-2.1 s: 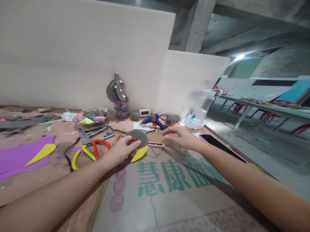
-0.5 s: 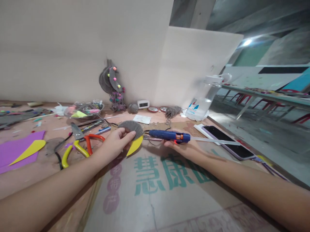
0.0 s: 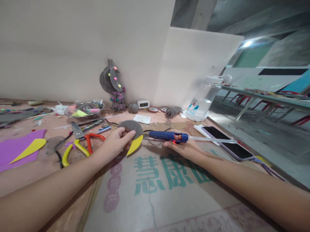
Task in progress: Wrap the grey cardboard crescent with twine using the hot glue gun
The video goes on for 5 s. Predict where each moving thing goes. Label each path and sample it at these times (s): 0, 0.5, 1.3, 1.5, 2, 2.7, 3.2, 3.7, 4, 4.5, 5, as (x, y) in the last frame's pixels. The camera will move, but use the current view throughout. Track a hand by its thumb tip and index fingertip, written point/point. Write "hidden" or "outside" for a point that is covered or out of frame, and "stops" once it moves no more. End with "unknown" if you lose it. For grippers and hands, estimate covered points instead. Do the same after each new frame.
blue hot glue gun: (169, 137) (169, 136) (156, 107) (153, 111) stops
twine-wrapped grey and yellow crescent: (137, 133) (137, 133) (138, 133) (138, 132) (138, 133) (139, 136) (140, 136) (143, 138) (144, 141) (139, 141) (137, 137)
grey twine strand: (155, 143) (155, 143) (155, 143) (155, 143) (155, 143) (149, 139) (149, 134) (151, 133) (149, 137) (143, 146) (145, 146)
left hand: (136, 131)/(131, 138) (136, 132)/(132, 139) (138, 132)/(133, 139) (138, 132)/(134, 139) (137, 132)/(133, 139) (139, 136)/(133, 143) (140, 137)/(134, 144) (142, 138)/(138, 142) (141, 140)/(139, 143) (138, 135)/(136, 145) (136, 132)/(133, 142)
right hand: (163, 142)/(166, 141) (162, 141)/(165, 139) (155, 112)/(157, 112) (151, 116)/(154, 115) (159, 121)/(159, 116) (148, 137)/(151, 140) (151, 131)/(147, 134) (151, 133)/(152, 140) (150, 135)/(144, 139) (148, 144)/(144, 140) (148, 146)/(146, 145)

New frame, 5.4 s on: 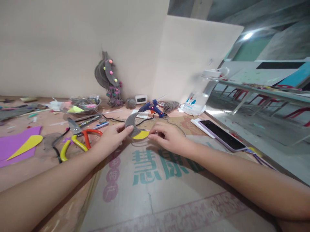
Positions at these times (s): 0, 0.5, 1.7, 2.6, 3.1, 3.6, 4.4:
blue hot glue gun: (152, 106) (152, 106) hidden (166, 112) (169, 114) (167, 119) (156, 133)
twine-wrapped grey and yellow crescent: (133, 127) (133, 127) (138, 138) (137, 135) (139, 134) (130, 125) (130, 126)
grey twine strand: (147, 137) (138, 146) stops
left hand: (134, 127)/(133, 132) (135, 126)/(135, 130) (129, 126)/(130, 118) (137, 136)/(134, 119) (137, 133)/(136, 128) (129, 121)/(127, 124) (129, 125)/(129, 124)
right hand: (150, 135)/(151, 137) (165, 115)/(164, 110) unknown

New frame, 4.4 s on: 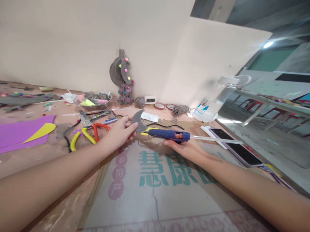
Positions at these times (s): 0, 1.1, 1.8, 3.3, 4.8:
blue hot glue gun: (169, 135) (166, 137) (166, 137) (168, 135) (171, 129)
right hand: (163, 141)/(167, 139) (161, 142)/(162, 140) (161, 143)/(162, 140) (163, 140)/(162, 136) (167, 132)/(166, 129)

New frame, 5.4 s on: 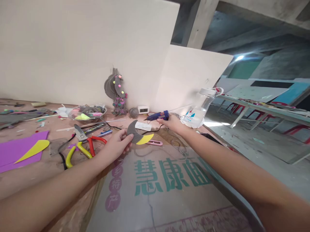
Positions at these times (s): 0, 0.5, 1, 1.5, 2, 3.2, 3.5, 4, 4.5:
blue hot glue gun: (158, 117) (152, 118) (154, 120) stops
twine-wrapped grey and yellow crescent: (136, 135) (135, 135) (134, 134) (135, 137) (139, 141) (143, 145) stops
grey twine strand: (143, 155) (143, 155) (143, 155) (148, 156) (151, 154) (156, 147) (155, 146) (153, 147) (152, 146)
left hand: (135, 134)/(133, 138) (136, 134)/(133, 138) (134, 133)/(133, 135) (136, 137)/(135, 126) (144, 155)/(142, 142) (144, 155)/(140, 149) (143, 147)/(139, 148) (143, 154)/(137, 146) (144, 156)/(138, 149)
right hand: (158, 120)/(159, 120) (157, 121)/(158, 120) (148, 158)/(147, 152) (152, 154)/(149, 150) (154, 152)/(153, 151) (157, 143)/(159, 146) (156, 145)/(158, 148) stops

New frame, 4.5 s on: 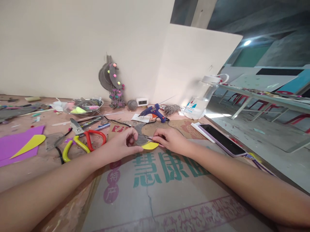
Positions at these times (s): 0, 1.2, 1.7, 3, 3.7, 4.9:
twine-wrapped grey and yellow crescent: (142, 138) (141, 137) (141, 133) (145, 135) (143, 130) (140, 135)
grey twine strand: (151, 138) (152, 131) (150, 138) (152, 137) (153, 137) (151, 138)
left hand: (143, 148)/(136, 141) (137, 135)/(138, 136) (138, 134)/(139, 123) (141, 141)/(142, 136) (140, 137)/(142, 131) (139, 132)/(140, 126)
right hand: (153, 138)/(155, 141) (155, 131)/(150, 128) (151, 141)/(154, 145) (153, 135)/(152, 139) (151, 139)/(154, 142) (152, 135)/(151, 134)

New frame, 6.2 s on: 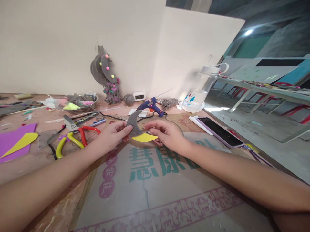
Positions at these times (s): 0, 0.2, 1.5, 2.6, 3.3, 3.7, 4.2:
twine-wrapped grey and yellow crescent: (136, 129) (136, 130) (133, 126) (136, 131) (133, 124) (135, 123) (136, 122)
grey twine strand: (146, 131) (146, 131) (151, 128) (146, 132) (148, 132) (181, 128) (181, 128)
left hand: (134, 126)/(132, 133) (134, 126)/(132, 133) (131, 123)/(130, 130) (136, 128)/(132, 135) (133, 124)/(131, 130) (137, 133)/(138, 126) (134, 131)/(137, 127)
right hand: (149, 130)/(144, 128) (148, 132)/(144, 130) (153, 126)/(155, 129) (148, 130)/(148, 134) (148, 130)/(152, 136) (151, 125)/(153, 132) (153, 123)/(157, 132)

